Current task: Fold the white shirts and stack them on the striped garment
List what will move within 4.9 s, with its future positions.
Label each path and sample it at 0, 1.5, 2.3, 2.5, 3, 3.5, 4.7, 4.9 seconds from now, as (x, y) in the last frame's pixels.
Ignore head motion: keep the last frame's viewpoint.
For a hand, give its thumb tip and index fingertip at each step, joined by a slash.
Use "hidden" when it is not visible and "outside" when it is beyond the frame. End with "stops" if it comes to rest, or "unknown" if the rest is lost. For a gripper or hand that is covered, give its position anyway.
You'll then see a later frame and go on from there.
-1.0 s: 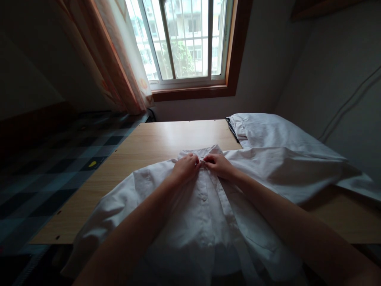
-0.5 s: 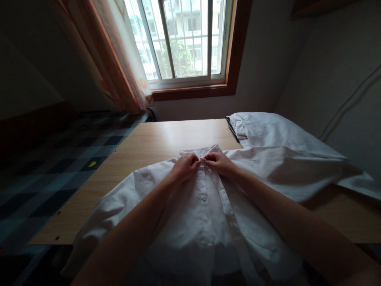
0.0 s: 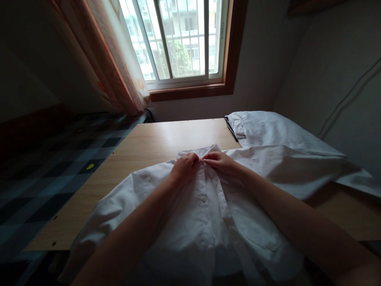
right hand: (203, 163)/(202, 164) (203, 165)/(201, 166) (203, 166)/(200, 167) (203, 166)/(200, 167) (205, 168)/(201, 170) (206, 169)/(200, 171) (207, 173)/(199, 170) (210, 168)/(202, 168)

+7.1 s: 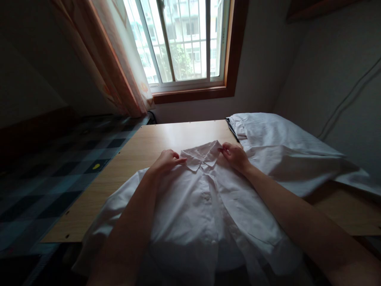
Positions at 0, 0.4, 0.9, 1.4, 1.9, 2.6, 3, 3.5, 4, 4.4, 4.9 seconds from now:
white button-up shirt: (209, 209) (209, 207) (210, 198) (208, 186) (209, 190) stops
left hand: (188, 160)/(179, 165) (189, 160)/(191, 157) (180, 145)/(179, 145) (180, 129)/(178, 128) (186, 143)/(183, 139) (199, 158)/(198, 151) (198, 158)/(198, 149) (199, 156)/(200, 147) (199, 155)/(201, 149) (196, 152)/(198, 145) (203, 153)/(207, 152)
right hand: (220, 149)/(221, 152) (221, 151)/(224, 152) (233, 134)/(231, 136) (229, 122)/(226, 122) (224, 143)/(221, 138) (220, 142)/(217, 138) (204, 165)/(208, 163) (206, 164)/(208, 166) (204, 162)/(204, 165) (203, 162)/(201, 166) (214, 150)/(210, 153)

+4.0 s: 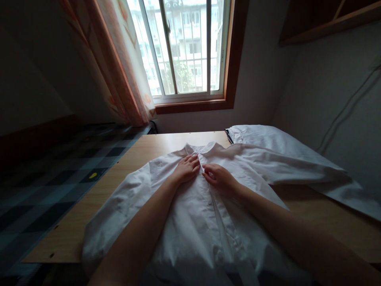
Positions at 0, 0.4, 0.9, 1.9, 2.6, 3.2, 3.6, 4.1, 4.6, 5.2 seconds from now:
left hand: (199, 167)/(201, 160) (195, 163)/(198, 156) (203, 165)/(206, 163) (206, 172)/(204, 161) (206, 171)/(205, 161) (206, 172)/(205, 161) (206, 172)/(205, 161) (205, 171)/(204, 160) (205, 170)/(204, 161) (201, 167)/(200, 155)
right hand: (203, 175)/(204, 178) (203, 174)/(201, 178) (214, 162)/(210, 165) (216, 173)/(216, 163) (212, 165)/(213, 158) (216, 153)/(220, 147) (216, 152)/(221, 146) (210, 173)/(211, 165) (215, 176)/(213, 171) (206, 179)/(205, 170)

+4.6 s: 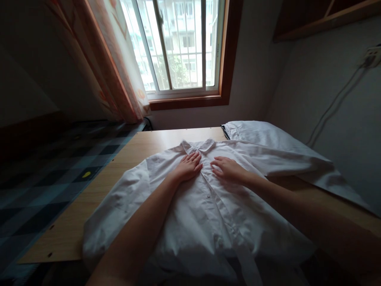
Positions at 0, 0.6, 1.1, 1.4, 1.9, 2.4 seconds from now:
left hand: (202, 165)/(201, 157) (198, 162)/(196, 151) (186, 157)/(183, 150) (189, 153)/(181, 147) (169, 157)/(165, 151) (162, 155)/(159, 148)
right hand: (212, 171)/(209, 166) (204, 174)/(202, 165) stops

